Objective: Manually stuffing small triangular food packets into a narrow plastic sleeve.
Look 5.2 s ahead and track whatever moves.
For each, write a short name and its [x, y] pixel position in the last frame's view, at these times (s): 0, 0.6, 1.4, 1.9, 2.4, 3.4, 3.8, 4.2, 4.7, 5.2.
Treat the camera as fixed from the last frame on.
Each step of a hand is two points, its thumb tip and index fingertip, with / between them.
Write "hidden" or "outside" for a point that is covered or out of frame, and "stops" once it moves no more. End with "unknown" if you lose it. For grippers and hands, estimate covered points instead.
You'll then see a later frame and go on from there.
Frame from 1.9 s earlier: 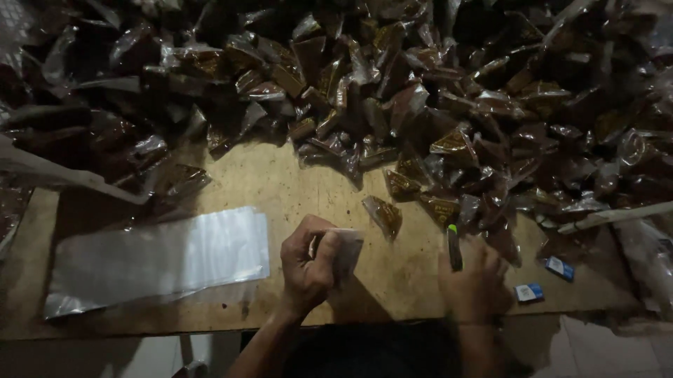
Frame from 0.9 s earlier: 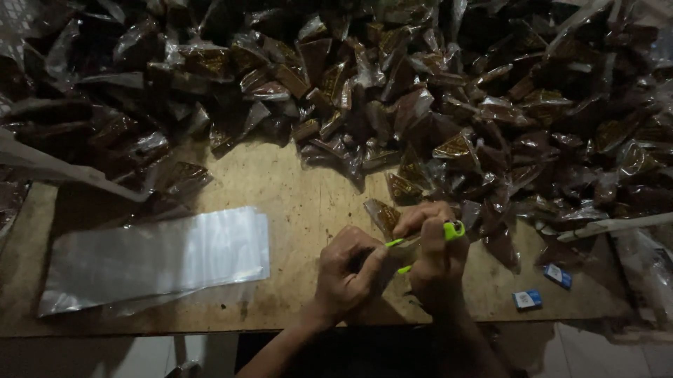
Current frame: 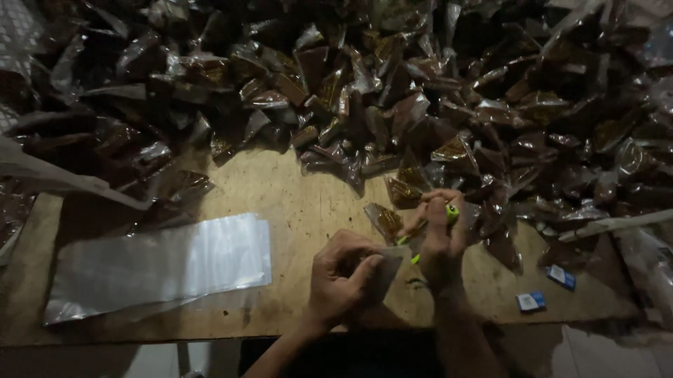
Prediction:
green and black stapler: [431, 228] [409, 246] [445, 246] [484, 245] stops
filled plastic sleeve: [383, 273] [390, 285] hidden hidden hidden hidden hidden hidden hidden hidden
clear plastic sleeve: [163, 267] [163, 267] [163, 267] [166, 261] [163, 261] [316, 262] [329, 254] [331, 259] [326, 254] [323, 241]
brown triangular food packet: [383, 220] [383, 220] [380, 217] [404, 220] stops
brown triangular food packet: [454, 152] [454, 152] [454, 152] [454, 152] [454, 152] [454, 152] [454, 152] [454, 152] [438, 171] [381, 260]
left hand: [377, 258]/[375, 249] [365, 257]/[378, 251] [230, 237]/[225, 237] [231, 233]/[228, 235] [232, 236]/[227, 239] [367, 278]/[365, 258] [357, 293]/[358, 279] [359, 286]/[355, 278] [367, 291]/[355, 285] [344, 273]/[344, 260]
right hand: [433, 197]/[423, 201] [404, 271]/[382, 252] [376, 248]/[390, 211] [408, 238]/[426, 216] [415, 233]/[420, 215] [369, 251]/[361, 242] [372, 257]/[365, 245] [441, 158]/[466, 122] [428, 177]/[444, 156] [390, 267]/[378, 246]

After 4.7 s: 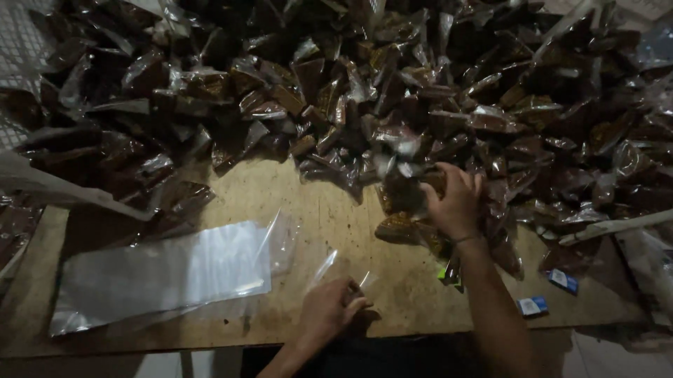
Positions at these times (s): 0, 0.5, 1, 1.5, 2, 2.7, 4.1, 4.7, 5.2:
clear plastic sleeve: [321, 265] [316, 253] [314, 251] [311, 253] [319, 249] [322, 254] [321, 256] [336, 241] [339, 241]
brown triangular food packet: [433, 181] [378, 270] [384, 266] [372, 269] [373, 265] [373, 266] [362, 281] [347, 258] [346, 250]
left hand: [366, 301]/[355, 295] [343, 283]/[342, 270] [341, 289]/[347, 270] [343, 280]/[352, 271] [346, 285]/[364, 276] [349, 296]/[365, 271] [350, 281]/[360, 246] [364, 300]/[381, 279] [349, 283]/[355, 261]
right hand: [424, 186]/[439, 165] [388, 276]/[375, 256] [382, 279]/[388, 260] [383, 275]/[387, 254] [381, 209]/[387, 178] [377, 260]/[378, 243] [368, 290]/[366, 261] [373, 271]/[374, 257] [391, 244]/[399, 215]

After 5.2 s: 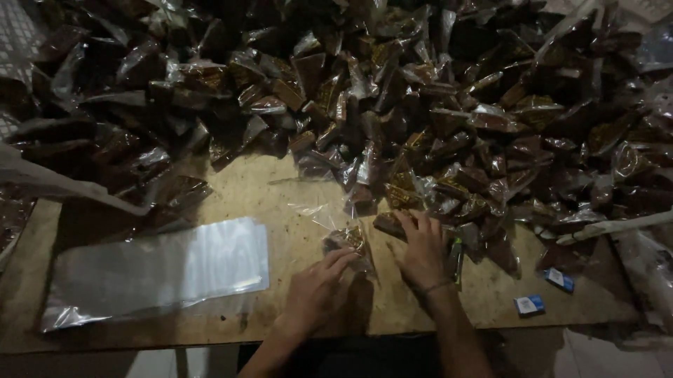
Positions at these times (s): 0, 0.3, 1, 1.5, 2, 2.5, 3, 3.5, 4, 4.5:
brown triangular food packet: [390, 225] [386, 222] [378, 240] [350, 270] [363, 272] [375, 276] [390, 256] [393, 264] [369, 295] [366, 279]
brown triangular food packet: [403, 193] [403, 193] [403, 193] [395, 192] [405, 206] [384, 273] [394, 252] [397, 259] [377, 292] [373, 277]
left hand: [347, 278]/[354, 256] [358, 281]/[356, 261] [364, 282]/[365, 259] [364, 281]/[354, 254] [362, 279]/[359, 251] [373, 300]/[377, 263] [350, 275]/[338, 240] [344, 274]/[335, 234] [342, 272]/[326, 237] [343, 285]/[331, 249]
right hand: [390, 239]/[398, 211] [401, 231]/[404, 218] [400, 228]/[401, 222] [385, 216]/[385, 198] [408, 209]/[408, 192] [375, 273]/[367, 258] [381, 261]/[393, 237] [396, 286]/[412, 244] [378, 318]/[374, 277] [360, 294]/[367, 258]

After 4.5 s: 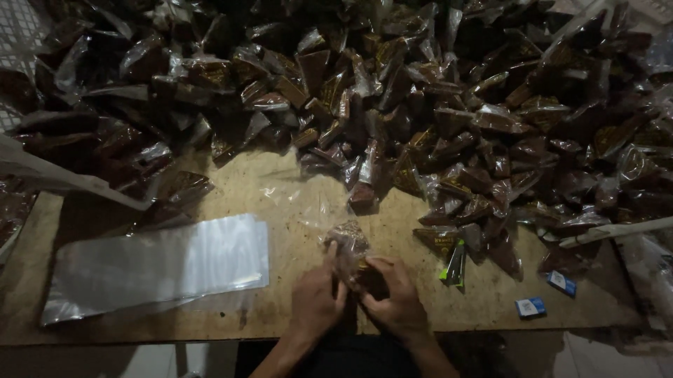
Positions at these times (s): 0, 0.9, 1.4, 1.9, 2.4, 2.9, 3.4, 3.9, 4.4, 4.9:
clear plastic sleeve: [342, 242] [349, 244] [347, 242] [345, 239] [353, 250] [352, 255] [354, 255] stops
brown triangular food packet: [368, 277] [367, 260] hidden hidden hidden hidden hidden hidden hidden hidden
brown triangular food packet: [374, 275] [371, 259] hidden hidden hidden hidden hidden hidden hidden hidden
left hand: [344, 283]/[333, 246] [352, 249]/[348, 230] [361, 269]/[357, 235] [368, 281]/[372, 259] [357, 244]/[354, 227] [356, 247]/[341, 223] [359, 248]/[343, 226] [358, 248]/[344, 224] [358, 247]/[346, 222] [358, 249]/[355, 229]
right hand: [362, 292]/[369, 256] [367, 283]/[359, 261] [368, 282]/[364, 252] [369, 262]/[368, 243] [366, 260]/[363, 244] [363, 261]/[364, 242] [365, 266]/[362, 241] [369, 271]/[366, 247] [380, 263]/[390, 232] [398, 254]/[432, 212]

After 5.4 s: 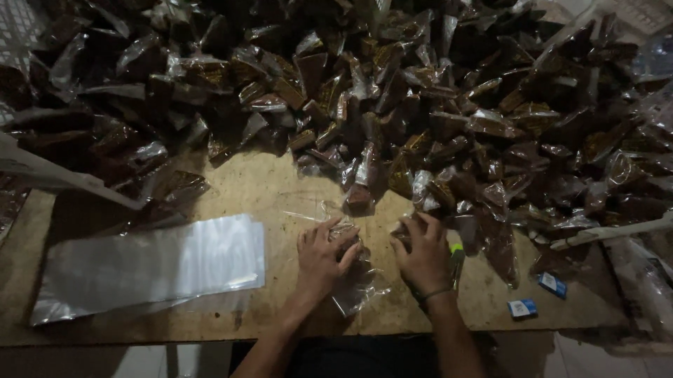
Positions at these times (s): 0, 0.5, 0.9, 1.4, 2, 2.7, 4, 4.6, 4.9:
clear plastic sleeve: [354, 267] [353, 267] [353, 267] [354, 268] [354, 267] [341, 244] stops
brown triangular food packet: [406, 231] [378, 214] [376, 218] [374, 225] [371, 225] [367, 262] [365, 256] [366, 255] [366, 248]
left hand: [358, 248]/[356, 229] [358, 248]/[354, 228] [357, 247]/[357, 228] [357, 248]/[356, 228] [356, 247]/[354, 227] [359, 271]/[346, 233] [351, 275]/[358, 247] [349, 273]/[358, 246] [348, 267]/[357, 237]
right hand: [392, 243]/[403, 221] [384, 244]/[396, 215] [372, 237]/[385, 207] [372, 241]/[375, 209] [370, 237]/[379, 212] [352, 281]/[358, 245] [388, 254]/[399, 237] [403, 221]/[420, 198] [409, 225]/[420, 219]

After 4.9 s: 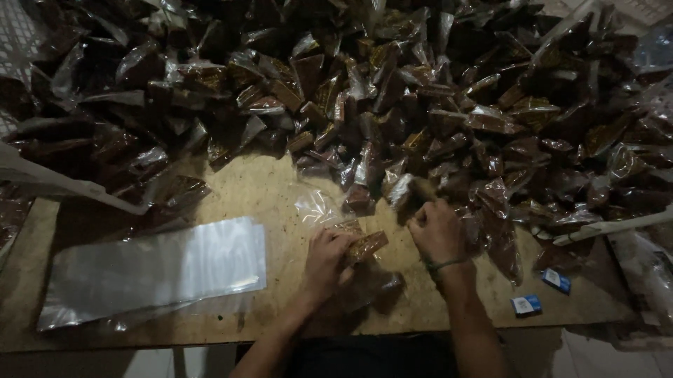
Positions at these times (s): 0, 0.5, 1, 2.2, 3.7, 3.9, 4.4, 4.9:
clear plastic sleeve: [342, 239] [342, 243] [337, 234] [337, 235] [335, 238] [337, 239] [352, 255] [342, 242]
brown triangular food packet: [366, 247] [359, 228] [362, 235] hidden hidden hidden hidden hidden
brown triangular food packet: hidden [427, 210] [415, 241] [381, 238] [377, 275] hidden hidden hidden
brown triangular food packet: hidden hidden [398, 239] hidden [432, 263] stops
left hand: [350, 266]/[357, 237] [347, 257]/[349, 226] [348, 244]/[365, 235] [367, 276]/[365, 255] [356, 285]/[367, 248] [366, 291]/[374, 254] [374, 311]/[391, 293] [370, 294]/[380, 267]
right hand: [410, 223]/[421, 217] [426, 215]/[435, 195] [413, 259]/[413, 230] [381, 245]/[395, 207] [377, 291]/[390, 261] [379, 296]/[380, 265] [387, 288]/[388, 266] [380, 265]/[381, 247]

